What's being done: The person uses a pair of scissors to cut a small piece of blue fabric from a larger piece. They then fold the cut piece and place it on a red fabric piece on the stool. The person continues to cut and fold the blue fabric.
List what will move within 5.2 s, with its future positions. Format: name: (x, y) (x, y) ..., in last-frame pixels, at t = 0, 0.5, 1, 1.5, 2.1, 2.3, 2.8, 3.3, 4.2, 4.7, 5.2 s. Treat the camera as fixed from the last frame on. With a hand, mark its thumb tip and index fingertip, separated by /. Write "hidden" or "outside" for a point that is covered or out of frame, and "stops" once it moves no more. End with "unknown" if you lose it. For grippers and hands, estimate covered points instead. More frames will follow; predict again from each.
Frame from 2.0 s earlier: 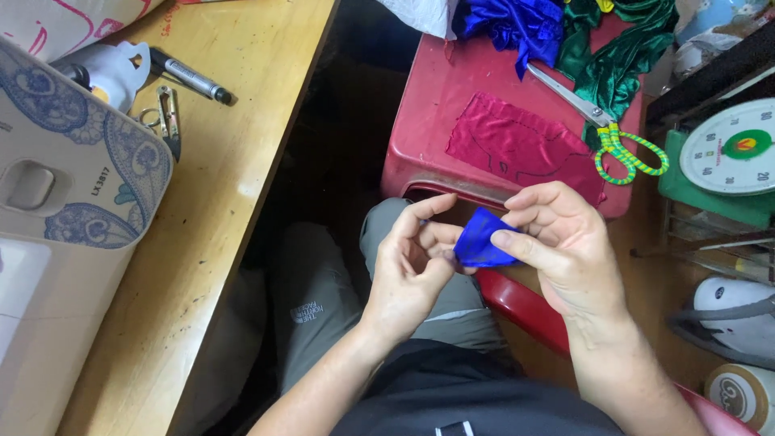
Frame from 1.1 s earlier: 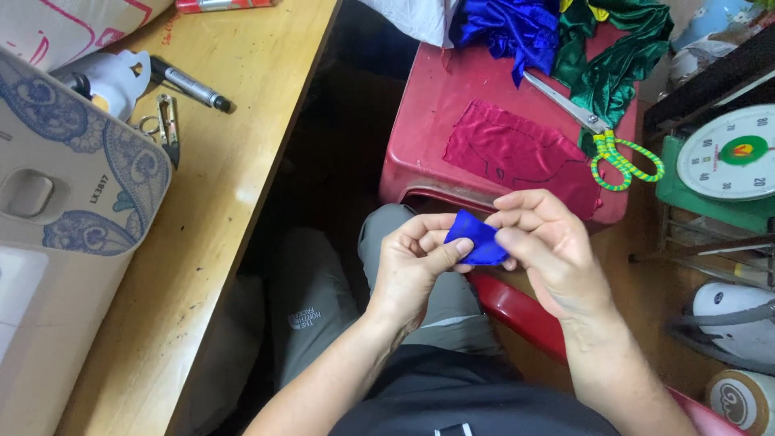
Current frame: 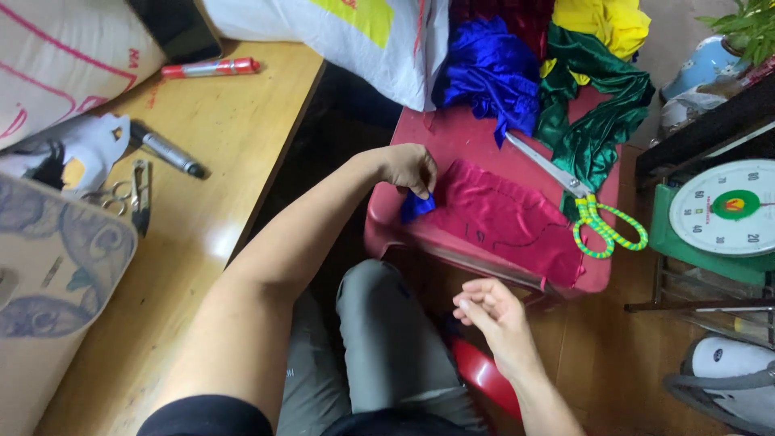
small blue fabric piece: (418, 205) (447, 170) (449, 165) (442, 170) (443, 169) (442, 168) (443, 166) (444, 161) (450, 155) (503, 144) (530, 196)
large scissors with green and yellow handles: (579, 190) (579, 190) (579, 190) (579, 190) (579, 190) (579, 190) (579, 190) (579, 190) (579, 187) (592, 224) (501, 292)
left hand: (423, 198)/(430, 194) (450, 164)/(457, 161) (451, 158)/(458, 155) (444, 164)/(453, 159) (446, 162)/(454, 159) (446, 161)/(454, 158) (447, 157)/(458, 145) (449, 137)/(455, 135) (449, 151)/(446, 144) (499, 135)/(485, 124) (527, 185)/(511, 175)
right hand: (463, 302)/(465, 291) (474, 291)/(473, 284) (468, 290)/(467, 284) (464, 293)/(465, 287) (461, 292)/(462, 287) (492, 268)/(491, 265) (481, 183)/(473, 171) (474, 176)/(465, 163) (589, 230)/(596, 200) (550, 266)/(578, 228) (513, 393)/(483, 292)

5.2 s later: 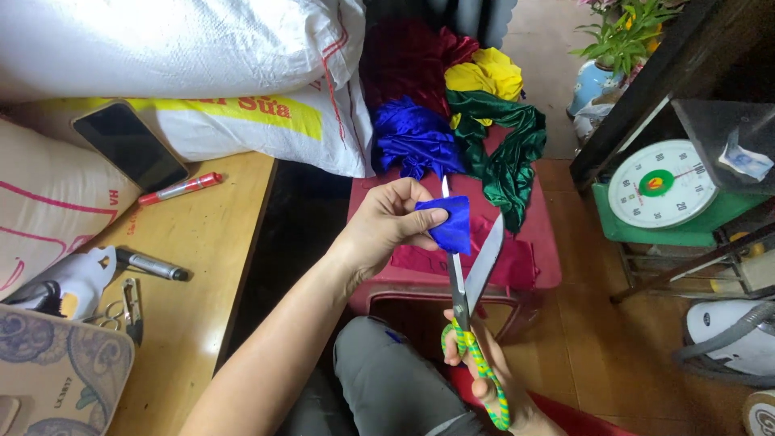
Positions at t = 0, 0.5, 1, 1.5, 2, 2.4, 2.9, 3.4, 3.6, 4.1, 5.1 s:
small blue fabric piece: (448, 223) (437, 221) (434, 218) (392, 222) (397, 219) (400, 218) (399, 219) (422, 214) (447, 216) (459, 231) (396, 221)
large scissors with green and yellow handles: (461, 308) (452, 310) (449, 314) (465, 314) (462, 303) (459, 302) (460, 301) (464, 291) (466, 289) (460, 308) (468, 311)
left hand: (443, 215)/(430, 211) (433, 214)/(421, 213) (429, 211)/(418, 210) (394, 217)/(389, 210) (398, 213)/(397, 207) (401, 214)/(400, 206) (400, 214)/(400, 206) (420, 209)/(418, 203) (445, 210)/(438, 205) (461, 220)/(452, 216) (398, 218)/(397, 208)
right hand: (485, 386)/(447, 312) (477, 379)/(437, 319) (471, 381)/(432, 319) (481, 366)/(456, 328) (478, 349)/(455, 320) (475, 345)/(453, 320) (474, 341)/(453, 319) (470, 335)/(457, 306) (471, 338)/(457, 300) (476, 368)/(445, 317) (482, 355)/(459, 326)

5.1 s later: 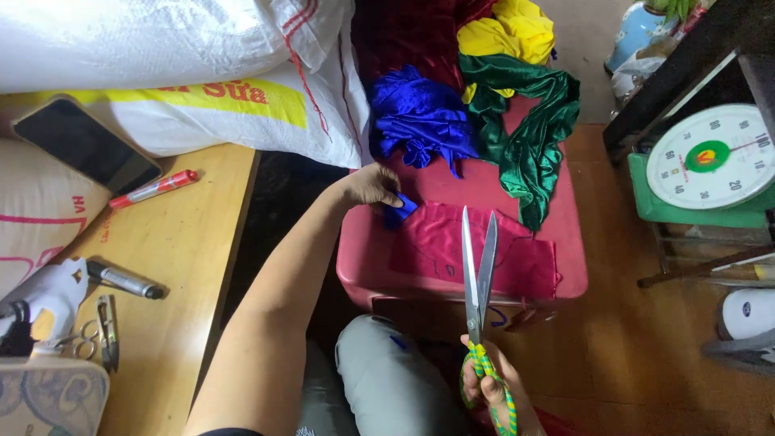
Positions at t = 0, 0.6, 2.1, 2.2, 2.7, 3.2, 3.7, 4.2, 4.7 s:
large scissors with green and yellow handles: (475, 323) (427, 333) (410, 308) (410, 308) (410, 308) (409, 309) (407, 310) (418, 314) (417, 317)
right hand: (487, 380)/(464, 336) (448, 365)/(416, 353) (442, 326)/(395, 337) (442, 326)/(395, 337) (441, 328)/(395, 338) (438, 328)/(393, 339) (438, 329)/(391, 339) (447, 339)/(401, 342) (445, 342)/(400, 344)

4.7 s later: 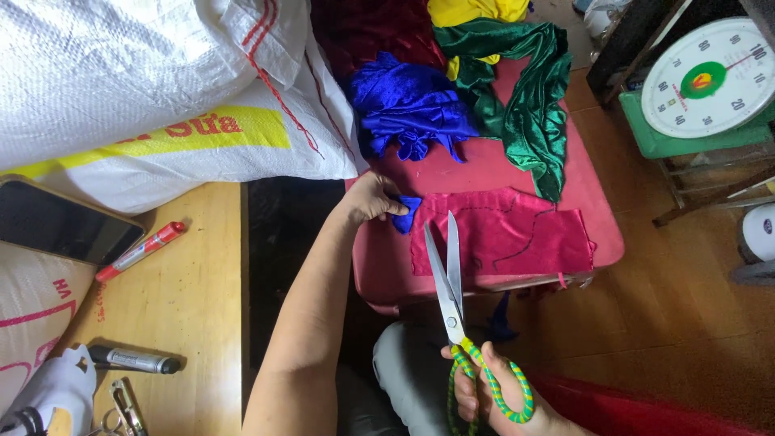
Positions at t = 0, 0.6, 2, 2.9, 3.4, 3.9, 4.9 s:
small blue fabric piece: (407, 213) (406, 211) (422, 236) (497, 346) outside outside outside
large scissors with green and yellow handles: (453, 322) (453, 322) (503, 341) (568, 364) (600, 360) (577, 388) (521, 382)
left hand: (407, 213)/(403, 202) (408, 212)/(403, 200) (425, 237)/(418, 225) (490, 354)/(483, 336) outside/(479, 434) outside outside
right hand: (489, 344)/(441, 354) (488, 345)/(441, 355) (533, 405)/(486, 360) outside/(525, 384) outside/(536, 383) outside/(517, 412) outside/(501, 398)

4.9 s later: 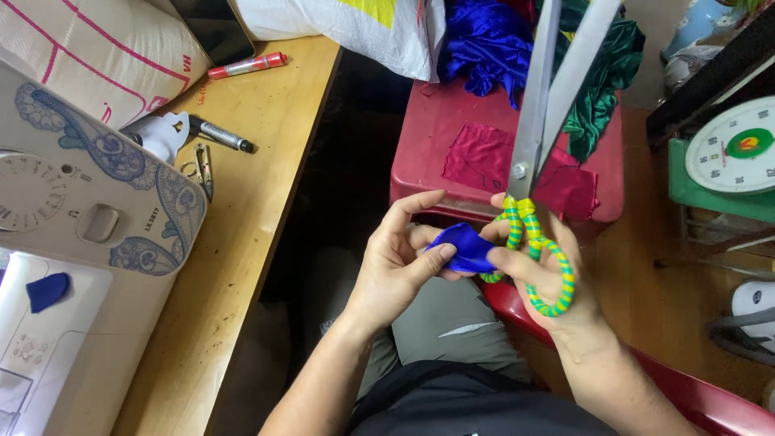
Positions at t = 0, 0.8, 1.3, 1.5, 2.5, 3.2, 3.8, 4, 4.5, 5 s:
small blue fabric piece: (464, 248) (466, 258) (475, 254) (478, 256) (480, 256) (486, 255) (484, 240) (480, 239) (443, 163) (436, 157)
large scissors with green and yellow handles: (522, 171) (514, 172) (521, 172) (527, 169) (531, 166) (533, 166) (535, 171) (528, 174) (474, 263) (467, 248)
left hand: (451, 248)/(441, 194) (442, 228)/(457, 226) (474, 246)/(457, 213) (480, 253)/(474, 224) (472, 233)/(470, 233) (477, 243)/(462, 208) (479, 242)/(453, 219) (464, 239)/(468, 227) (447, 178)/(442, 147) (436, 169)/(412, 130)
right hand: (495, 253)/(498, 199) (482, 259)/(492, 204) (485, 257)/(498, 203) (492, 254)/(505, 202) (492, 260)/(504, 198) (495, 256)/(508, 197) (490, 242)/(510, 199) (491, 241)/(504, 204) (528, 334)/(459, 271) (500, 312)/(455, 263)

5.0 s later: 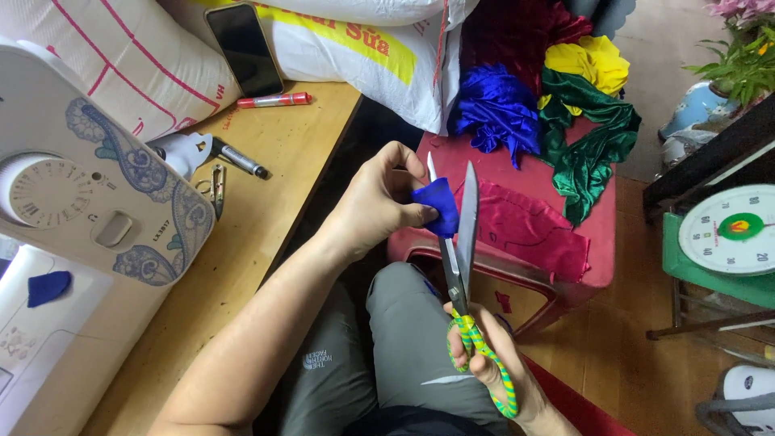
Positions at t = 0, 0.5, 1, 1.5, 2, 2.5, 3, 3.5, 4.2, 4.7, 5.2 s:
small blue fabric piece: (437, 206) (435, 200) (440, 198) (446, 198) (450, 197) (453, 197) (475, 254) (478, 278) (458, 221) (459, 178) (460, 175)
large scissors with green and yellow handles: (458, 296) (456, 291) (458, 292) (459, 292) (460, 291) (474, 288) (513, 257) (547, 234) (542, 249) (520, 269) (498, 277)
left hand: (436, 217)/(417, 179) (435, 208)/(415, 173) (439, 207)/(421, 171) (443, 208)/(425, 173) (447, 208)/(429, 172) (449, 209)/(436, 178) (471, 264)/(474, 220) (471, 250)/(477, 245) (454, 221)/(450, 220) (458, 179)/(449, 172) (454, 177)/(450, 176)
right hand: (482, 363)/(445, 308) (461, 343)/(443, 312) (461, 338)/(444, 314) (461, 336)/(444, 318) (461, 334)/(445, 319) (493, 328)/(455, 308) (525, 293)/(484, 275) (498, 277)/(517, 252) (508, 284)/(516, 265) (497, 305)/(499, 289) (482, 311)/(481, 295)

